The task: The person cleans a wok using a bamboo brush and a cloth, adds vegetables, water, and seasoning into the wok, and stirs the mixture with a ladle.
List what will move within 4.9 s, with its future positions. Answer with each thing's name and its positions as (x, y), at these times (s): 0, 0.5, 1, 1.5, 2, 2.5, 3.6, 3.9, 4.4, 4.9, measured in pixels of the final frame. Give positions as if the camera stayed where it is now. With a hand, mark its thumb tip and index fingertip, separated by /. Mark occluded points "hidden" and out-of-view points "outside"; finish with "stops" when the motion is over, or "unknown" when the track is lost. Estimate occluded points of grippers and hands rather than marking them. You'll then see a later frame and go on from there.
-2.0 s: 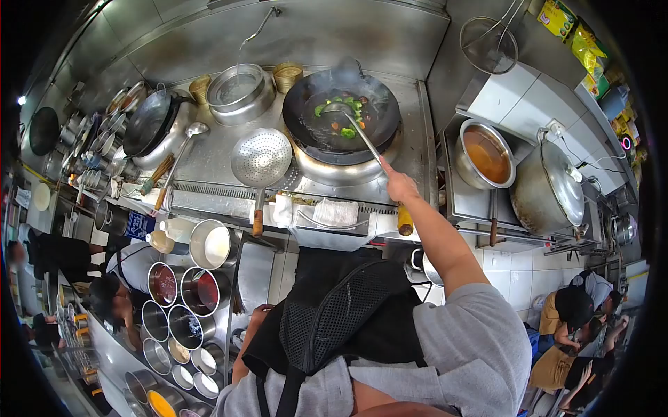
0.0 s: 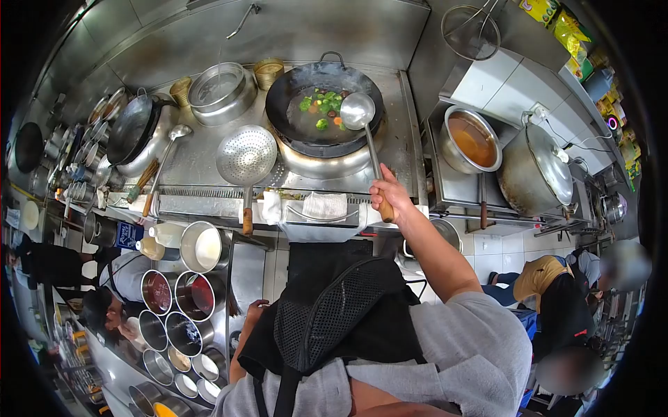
long steel ladle with wooden handle: (371, 144) (387, 141) (423, 148) (373, 151) (373, 123) (347, 103) (360, 142) (362, 139) (357, 108) (326, 116)
right hand: (374, 180)/(382, 163) (396, 179)/(397, 162) (418, 201)/(430, 176) (415, 207)/(407, 176) (393, 173)/(393, 144) (345, 133)/(353, 113) (405, 197)/(395, 165) (394, 189)/(386, 160) (360, 141)/(367, 119) (334, 147)/(340, 127)

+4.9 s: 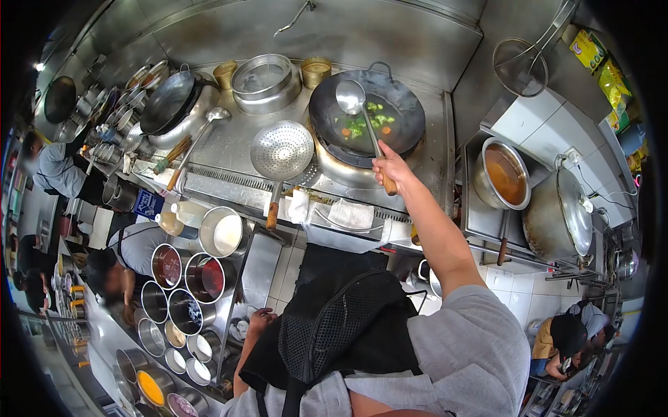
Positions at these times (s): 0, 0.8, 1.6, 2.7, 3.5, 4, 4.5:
long steel ladle with wooden handle: (369, 127) (380, 142) (445, 166) (410, 158) (378, 131) (392, 155) (389, 151)
left hand: (272, 314)/(270, 306) (271, 312)/(271, 305) (285, 293)/(285, 286) (275, 310)/(272, 307) (273, 319)/(271, 316) (274, 313)/(273, 306) (279, 301)/(281, 294)
right hand: (373, 160)/(381, 140) (386, 176)/(391, 157) (447, 217)/(453, 194) (445, 214)/(435, 185) (385, 158)/(391, 144) (423, 212)/(421, 177) (414, 203)/(404, 173)

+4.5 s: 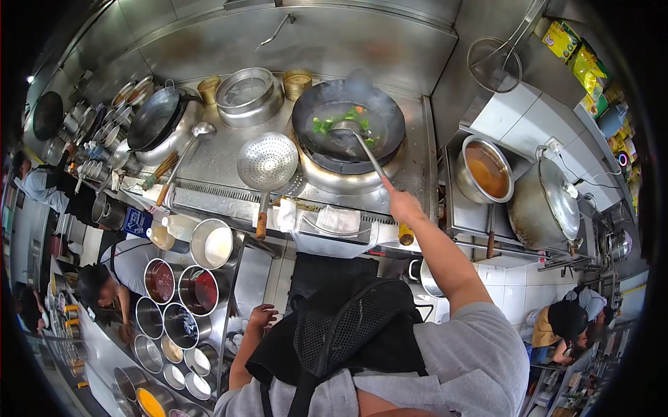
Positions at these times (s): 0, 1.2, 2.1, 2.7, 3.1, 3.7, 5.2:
long steel ladle with wooden handle: (371, 155) (356, 135) (370, 151) (381, 131) (370, 134) (370, 142) (376, 131)
right hand: (399, 203)/(386, 175) (360, 163)/(366, 147) (392, 198)/(382, 167) (378, 168)/(386, 144) (368, 166)/(378, 147) (391, 197)/(386, 167) (377, 168)/(382, 144)

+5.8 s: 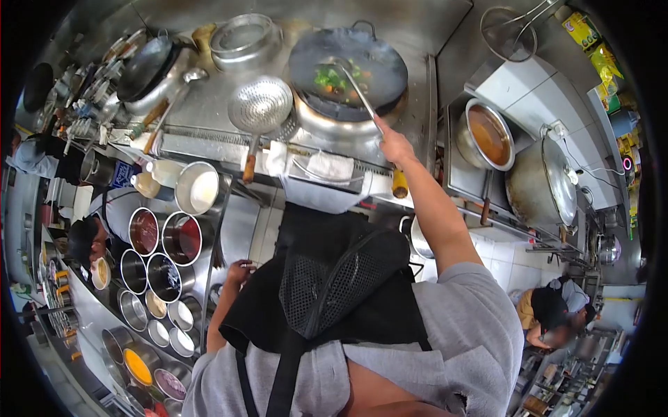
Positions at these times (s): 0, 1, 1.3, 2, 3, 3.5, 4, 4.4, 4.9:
long steel ladle with wooden handle: (359, 94) (366, 86) (381, 77) (361, 79) (368, 89) (394, 79) (383, 85) (365, 70) (361, 94)
left hand: (252, 266)/(253, 258) (253, 258)/(254, 252) (251, 267)/(248, 262) (252, 264)/(250, 260) (252, 246)/(255, 237) (251, 270)/(249, 264) (247, 262)/(251, 253) (252, 267)/(250, 261) (256, 260)/(255, 255)
right hand: (385, 143)/(378, 115) (383, 132)/(376, 103) (375, 115)/(385, 92) (369, 122)/(373, 97) (390, 138)/(378, 108) (387, 117)/(396, 94) (378, 120)/(388, 101) (371, 110)/(376, 86) (396, 146)/(381, 119)

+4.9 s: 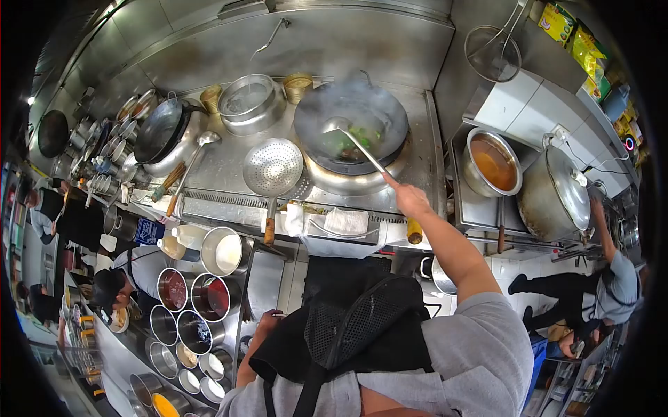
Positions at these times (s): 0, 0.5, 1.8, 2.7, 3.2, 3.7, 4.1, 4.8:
long steel ladle with wooden handle: (364, 151) (379, 173) (373, 134) (384, 164) (370, 148) (378, 135) (371, 130) (376, 147)
left hand: (283, 315)/(282, 310) (285, 311)/(288, 305) (274, 329)/(275, 322) (280, 309)/(281, 303) (281, 314)/(281, 310) (278, 314)/(278, 310) (277, 326)/(276, 321) (274, 313)/(279, 306)
right hand: (403, 197)/(386, 172) (419, 229)/(406, 196) (373, 164)/(381, 145) (435, 210)/(414, 179) (406, 194)/(392, 163) (386, 173)/(389, 146) (374, 161)/(381, 139) (419, 199)/(406, 169)

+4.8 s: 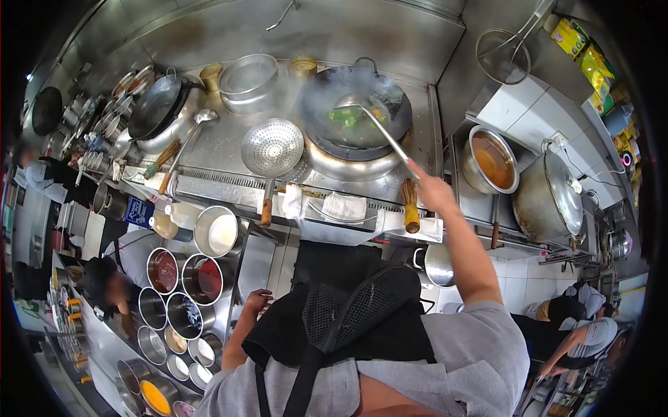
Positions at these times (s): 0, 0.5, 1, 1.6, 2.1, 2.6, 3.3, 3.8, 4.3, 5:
long steel ladle with wooden handle: (384, 133) (393, 147) (375, 131) (379, 116) (359, 125) (387, 149) (385, 151) (386, 136) (394, 130) (379, 115)
left hand: (267, 297)/(272, 291) (271, 292)/(277, 285) (270, 304)/(270, 301) (270, 316)/(269, 313) (270, 307)/(268, 304) (272, 286)/(274, 282) (270, 284)/(275, 280) (259, 299)/(263, 294) (274, 296)/(274, 292) (299, 294)/(299, 290)
right hand: (423, 188)/(412, 158) (442, 194)/(422, 163) (401, 177)/(394, 148) (375, 147)/(387, 130) (372, 164)/(376, 143) (415, 205)/(412, 173) (419, 206)/(404, 174) (389, 184)/(396, 157) (391, 167)/(400, 148) (398, 154)/(393, 129)

